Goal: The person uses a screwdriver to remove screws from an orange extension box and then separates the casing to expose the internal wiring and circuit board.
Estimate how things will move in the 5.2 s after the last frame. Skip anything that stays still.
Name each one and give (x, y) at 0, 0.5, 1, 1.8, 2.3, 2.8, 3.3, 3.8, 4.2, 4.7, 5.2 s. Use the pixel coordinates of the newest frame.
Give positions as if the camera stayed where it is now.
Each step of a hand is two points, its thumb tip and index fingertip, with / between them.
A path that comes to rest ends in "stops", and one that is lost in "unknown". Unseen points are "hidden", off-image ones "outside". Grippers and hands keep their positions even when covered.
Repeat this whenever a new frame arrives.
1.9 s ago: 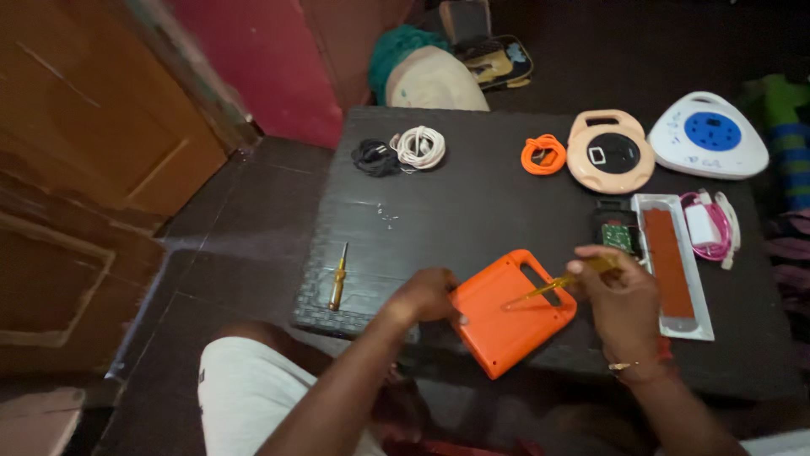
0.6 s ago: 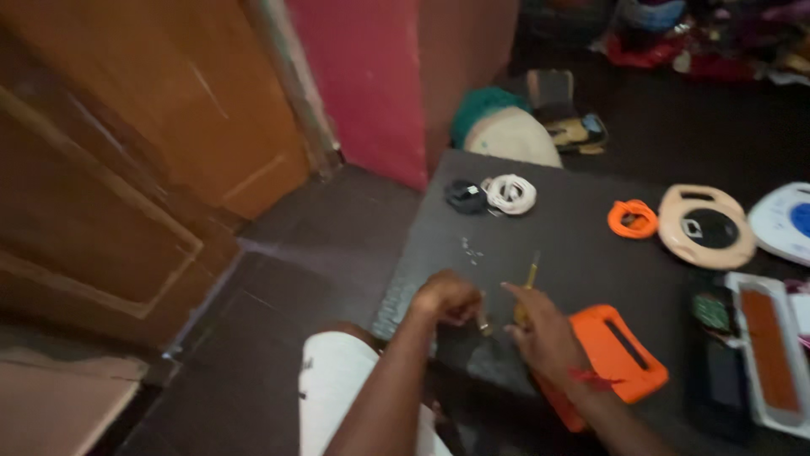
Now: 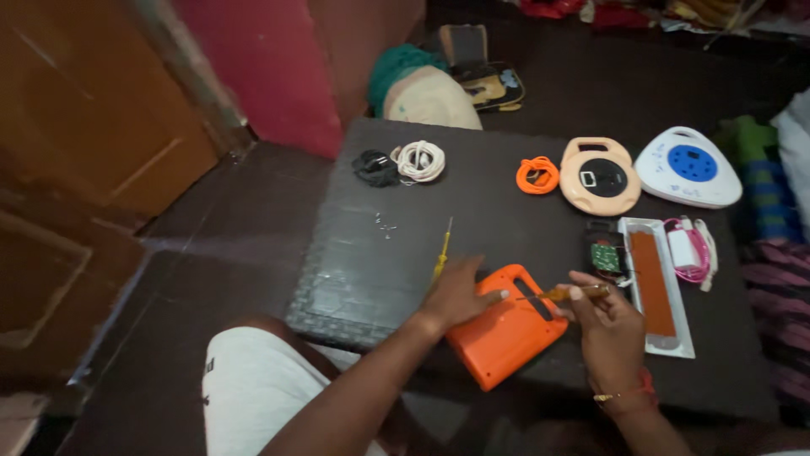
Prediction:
orange extension box: (506, 329) (525, 311) (522, 306) (526, 322) (528, 329) stops
amber tester screwdriver: (563, 294) (566, 281) (544, 280) (524, 281) (522, 277) (524, 283) (526, 277) stops
left hand: (506, 293)/(483, 256) (503, 317)/(498, 285) (506, 320)/(499, 285) (512, 317)/(495, 291) (512, 320)/(500, 295) (516, 326)/(495, 297) stops
right hand: (576, 288)/(571, 275) (572, 283)/(586, 254) (550, 279)/(561, 256) (508, 282)/(514, 258) (530, 279)/(515, 252) (510, 287)/(511, 257) (528, 277)/(515, 249) (530, 277)/(524, 255) (519, 286)/(512, 260) (533, 281)/(515, 263) (529, 274)/(527, 251)

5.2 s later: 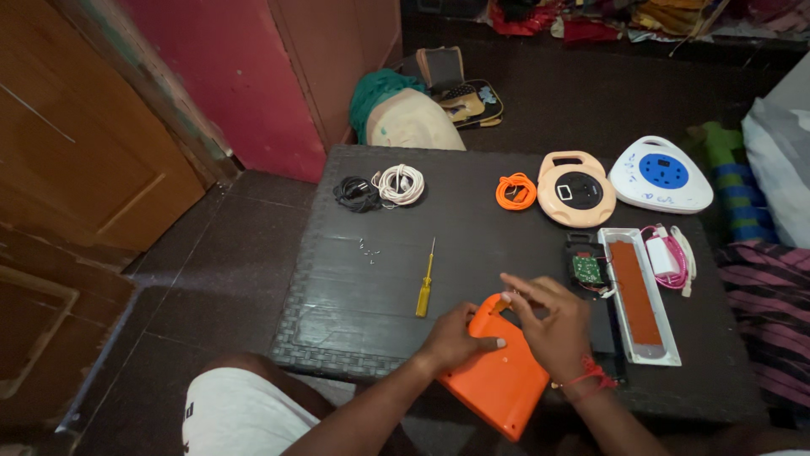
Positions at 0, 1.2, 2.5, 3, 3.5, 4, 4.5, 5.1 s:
orange extension box: (500, 369) (497, 371) (497, 370) (499, 369) (498, 370) (497, 367) (501, 360) (516, 345)
amber tester screwdriver: (506, 300) (500, 304) (501, 303) (502, 304) (498, 305) (498, 302) (506, 321) (529, 320)
left hand: (504, 344)/(483, 317) (503, 347)/(485, 319) (503, 345)/(485, 317) (502, 341)/(484, 317) (503, 342)/(484, 317) (501, 340)/(484, 314) (473, 362)/(440, 364) (485, 341)/(478, 304)
right hand: (508, 298)/(505, 275) (493, 300)/(486, 280) (500, 301)/(495, 278) (507, 300)/(494, 283) (492, 302)/(487, 280) (495, 302)/(487, 284) (526, 299)/(526, 281) (557, 284)/(562, 295)

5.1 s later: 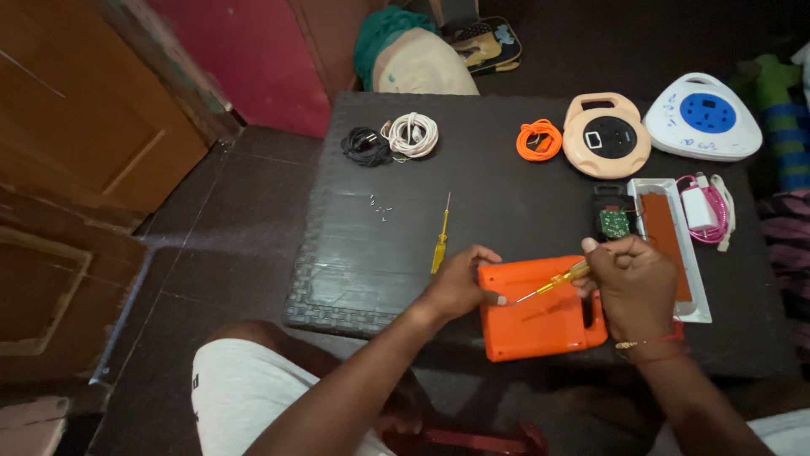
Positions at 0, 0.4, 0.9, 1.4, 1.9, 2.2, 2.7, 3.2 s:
long yellow screwdriver: (442, 238) (442, 238) (442, 238) (442, 238) (442, 238) (442, 225) (414, 228) (460, 235)
amber tester screwdriver: (557, 281) (555, 269) (543, 270) (539, 236) (513, 212) (492, 209) (437, 225) (401, 232)
left hand: (505, 302)/(498, 263) (503, 296)/(498, 261) (500, 293)/(497, 261) (496, 293)/(488, 265) (487, 294)/(469, 271) (461, 254)/(443, 241) (421, 247)/(417, 257) (472, 259)/(457, 266)
right hand: (590, 241)/(594, 253) (573, 247)/(585, 245) (564, 255)/(576, 250) (560, 252)/(567, 248) (511, 217)/(516, 212) (492, 219)/(497, 217) (433, 238)/(445, 227) (461, 263)/(456, 239)

